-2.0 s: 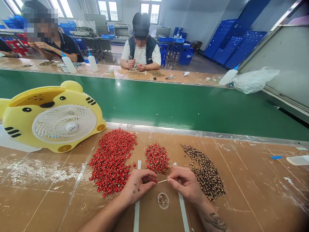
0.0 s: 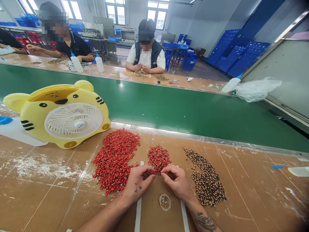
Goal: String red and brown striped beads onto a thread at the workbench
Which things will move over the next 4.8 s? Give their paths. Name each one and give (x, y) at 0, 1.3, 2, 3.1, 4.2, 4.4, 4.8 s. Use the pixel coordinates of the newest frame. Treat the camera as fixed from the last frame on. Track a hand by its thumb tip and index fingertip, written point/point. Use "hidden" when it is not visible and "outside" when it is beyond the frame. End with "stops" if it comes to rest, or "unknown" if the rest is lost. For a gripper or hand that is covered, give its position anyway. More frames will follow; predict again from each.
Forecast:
red bead: (154, 173) (138, 158) (140, 159) (149, 167) hidden hidden (152, 166)
left hand: (154, 176)/(156, 177) (139, 158)/(138, 157) (141, 161)/(141, 159) (147, 169)/(151, 168) unknown
right hand: (162, 173)/(161, 177) (160, 170)/(157, 171) (153, 170)/(152, 174) (157, 171)/(157, 175) unknown

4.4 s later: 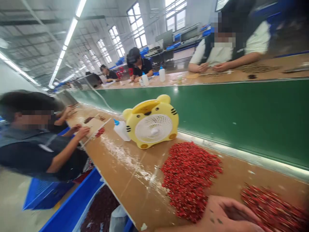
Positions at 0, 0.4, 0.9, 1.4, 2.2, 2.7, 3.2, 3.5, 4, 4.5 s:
red bead: hidden (266, 227) (265, 228) outside outside outside outside hidden hidden hidden
left hand: outside/(266, 226) (260, 227)/outside (263, 229)/outside (263, 231)/outside outside unknown
right hand: (233, 214)/(213, 192) outside/(271, 229) outside/(269, 229) outside outside outside outside outside outside outside/(284, 204)

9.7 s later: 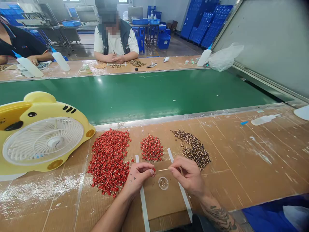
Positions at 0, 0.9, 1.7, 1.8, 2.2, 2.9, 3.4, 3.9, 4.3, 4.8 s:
thin wooden stick: (164, 170) (161, 169) (163, 182) stops
red bead: (154, 171) (154, 170) (152, 169) (152, 168) (150, 167) (151, 168) (150, 168) (150, 167) (152, 168) (150, 163)
brown striped bead: hidden hidden hidden hidden (164, 157) (153, 166) (152, 168) (152, 167) (153, 168) (151, 163)
left hand: (155, 171)/(154, 168) (155, 171)/(154, 169) (153, 168)/(152, 167) (152, 168)/(152, 167) (151, 167)/(151, 166) (152, 169)/(152, 167) (152, 170)/(152, 168) (150, 168)/(152, 167) (150, 170)/(152, 170) (148, 164)/(151, 163)
right hand: (171, 168)/(173, 174) (167, 165)/(172, 173) (178, 140)/(174, 141) (177, 140)/(174, 141) (165, 157)/(165, 157) (152, 167)/(155, 169) (153, 168)/(153, 172) (152, 168)/(151, 170) (153, 169)/(153, 172) (154, 162)/(152, 163)

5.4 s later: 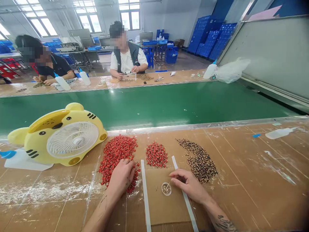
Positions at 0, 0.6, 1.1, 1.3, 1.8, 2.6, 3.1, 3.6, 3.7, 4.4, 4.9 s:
thin wooden stick: (167, 188) (167, 187) (167, 188) (166, 187) (167, 189) (161, 177) (162, 177) (166, 188) (166, 188) (165, 176) (160, 173)
left hand: (133, 167)/(136, 168) (138, 163)/(140, 167) (144, 165)/(146, 169) (154, 173)/(154, 175) (158, 177)/(157, 179) (158, 177)/(158, 180) (158, 176)/(158, 180) (157, 173)/(156, 177) stops
right hand: (172, 179)/(169, 178) (167, 182)/(168, 186) (166, 187)/(168, 192) (166, 183)/(169, 189) (169, 186)/(173, 192) (164, 174)/(165, 179) (165, 174)/(167, 179) (166, 182)/(173, 190) (166, 183)/(172, 190) (168, 171)/(172, 179) (162, 168)/(166, 175)

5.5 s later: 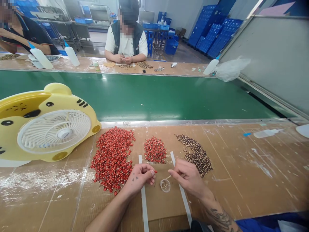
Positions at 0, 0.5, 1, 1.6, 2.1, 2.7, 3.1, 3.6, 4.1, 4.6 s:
thin wooden stick: (168, 179) (164, 185) stops
brown striped bead: hidden hidden hidden (181, 152) (161, 169) (156, 170) (155, 170) (155, 171) (155, 173) (155, 175)
right hand: (168, 170)/(177, 180) (188, 151)/(185, 151) (186, 149)/(183, 152) (184, 154)/(182, 155) (163, 170)/(160, 170) (159, 170)/(156, 172) (157, 172)/(155, 175) (156, 172)/(154, 176) (156, 173)/(154, 176) (155, 174)/(155, 179)

